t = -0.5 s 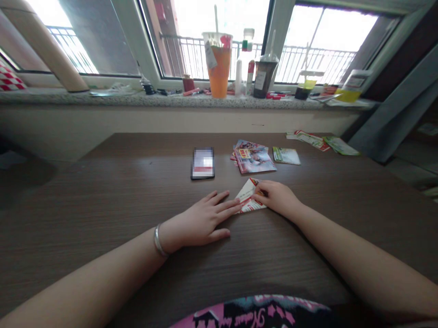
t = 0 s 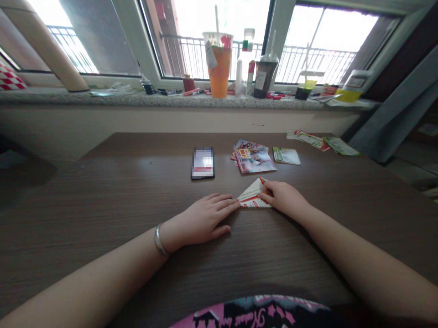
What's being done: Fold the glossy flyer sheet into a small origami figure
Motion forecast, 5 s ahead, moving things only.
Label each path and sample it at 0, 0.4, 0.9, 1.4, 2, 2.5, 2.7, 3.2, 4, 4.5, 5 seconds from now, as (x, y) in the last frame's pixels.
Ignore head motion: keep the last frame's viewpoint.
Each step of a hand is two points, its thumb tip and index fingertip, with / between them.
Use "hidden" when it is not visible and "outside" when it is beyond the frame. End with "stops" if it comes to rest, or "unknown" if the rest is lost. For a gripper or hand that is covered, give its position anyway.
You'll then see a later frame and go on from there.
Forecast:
glossy flyer sheet with red and cream back: (256, 195) (259, 196) (259, 191) (257, 193) (256, 193) (257, 192) (258, 192) (258, 192) (263, 186) stops
left hand: (231, 229)/(244, 205) (229, 227)/(244, 208) (231, 228)/(246, 206) (232, 225)/(245, 208) (233, 223)/(242, 208) (233, 220)/(242, 208) (234, 220)/(241, 209) (232, 220)/(240, 210) (235, 220)/(243, 210) (235, 220)/(243, 209) (230, 219)/(236, 214)
right hand: (259, 195)/(266, 198) (261, 193)/(267, 198) (247, 202)/(250, 203) (248, 200)/(253, 202) (248, 200)/(253, 202) (248, 198)/(254, 201) (249, 199)/(254, 201) (253, 196)/(257, 199) (245, 201)/(250, 202) stops

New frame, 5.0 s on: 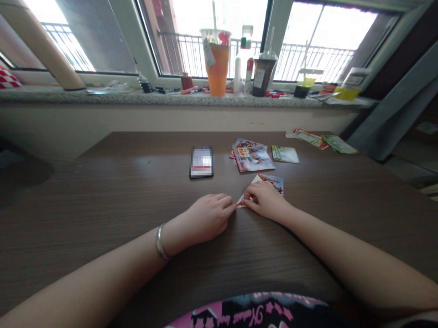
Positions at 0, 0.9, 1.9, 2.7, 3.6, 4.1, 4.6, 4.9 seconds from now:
glossy flyer sheet with red and cream back: (260, 186) (258, 185) (240, 186) (239, 186) (240, 187) (240, 189) stops
left hand: (227, 218)/(233, 213) (226, 218)/(243, 211) (230, 231)/(241, 220) (232, 229)/(244, 218) (234, 229)/(244, 220) (234, 231)/(244, 224) (233, 233)/(244, 226) (231, 234)/(244, 227)
right hand: (242, 202)/(247, 202) (243, 205)/(246, 205) (242, 201)/(245, 198) (244, 207)/(246, 197) (245, 202)/(249, 189) (249, 195)/(255, 189) (253, 187)/(259, 186) (255, 184)/(262, 185)

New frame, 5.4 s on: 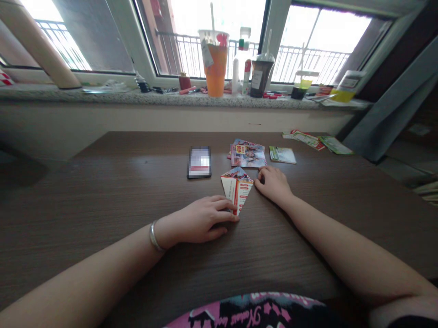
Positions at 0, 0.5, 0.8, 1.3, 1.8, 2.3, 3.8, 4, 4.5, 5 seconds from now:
left hand: (227, 231)/(241, 223) (226, 229)/(239, 220) (226, 229)/(238, 219) (224, 223)/(235, 219) (221, 220)/(235, 218) (220, 216)/(233, 216) (224, 217)/(237, 218) (226, 219)/(238, 216) (228, 220)/(233, 210) (228, 217)/(226, 207)
right hand: (255, 179)/(260, 181) (245, 189)/(245, 186) (242, 199)/(243, 184) (237, 210)/(241, 181) (236, 219)/(240, 186) (234, 220)/(237, 182) (251, 193)/(247, 190) (246, 200)/(241, 192) (244, 203)/(238, 192) (244, 203)/(237, 192)

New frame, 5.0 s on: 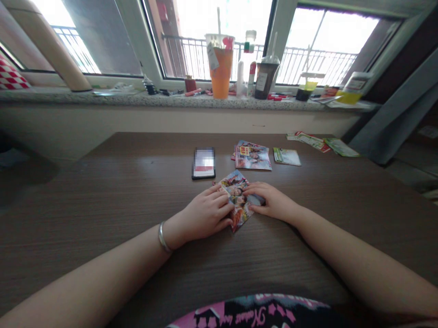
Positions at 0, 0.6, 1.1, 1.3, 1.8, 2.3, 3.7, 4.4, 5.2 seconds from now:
glossy flyer sheet with red and cream back: (237, 198) (236, 198) (236, 199) (236, 198) (235, 194) (235, 187) (236, 190) stops
left hand: (234, 221)/(232, 212) (231, 221)/(235, 200) (218, 206)/(217, 199) (215, 204)/(214, 200) (208, 198)/(204, 202) (212, 195)/(206, 196) (219, 196)/(206, 198) (212, 196)/(210, 196) (217, 201)/(226, 202)
right hand: (249, 208)/(242, 197) (252, 208)/(242, 200) (257, 213)/(246, 203) (257, 209)/(247, 203) (259, 202)/(256, 203) (259, 197)/(261, 201) (249, 197)/(259, 196) (258, 195)/(258, 196) (255, 203)/(251, 205)

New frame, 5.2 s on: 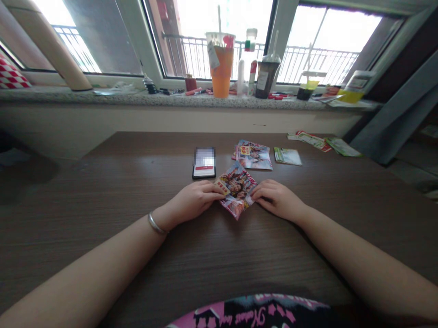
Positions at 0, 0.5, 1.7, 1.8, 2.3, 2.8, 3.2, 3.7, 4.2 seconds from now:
left hand: (217, 199)/(227, 200) (223, 210)/(230, 206) (231, 219)/(228, 215) (233, 219)/(228, 215) (231, 203)/(228, 210) (228, 203)/(226, 207) (226, 202)/(223, 204) (224, 202)/(220, 203) (223, 201)/(219, 203)
right hand: (257, 200)/(252, 203) (253, 206)/(247, 208) (248, 209)/(244, 210) (248, 210)/(243, 211) (247, 209)/(244, 211) (247, 206)/(242, 204) stops

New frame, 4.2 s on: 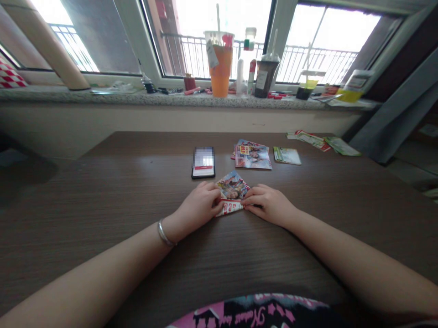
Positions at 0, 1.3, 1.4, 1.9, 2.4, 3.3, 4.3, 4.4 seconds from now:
glossy flyer sheet with red and cream back: (232, 193) (235, 187) stops
left hand: (223, 202)/(219, 204) (226, 206)/(229, 203) (225, 206)/(228, 203) (225, 206)/(228, 201) (228, 210)/(234, 199) (227, 208)/(232, 199) (231, 217)/(238, 200) (232, 218)/(239, 200)
right hand: (246, 208)/(242, 207) (247, 202)/(241, 199) (248, 203)/(241, 199) (248, 202)/(241, 199) (249, 203)/(247, 201) (249, 198)/(247, 198) stops

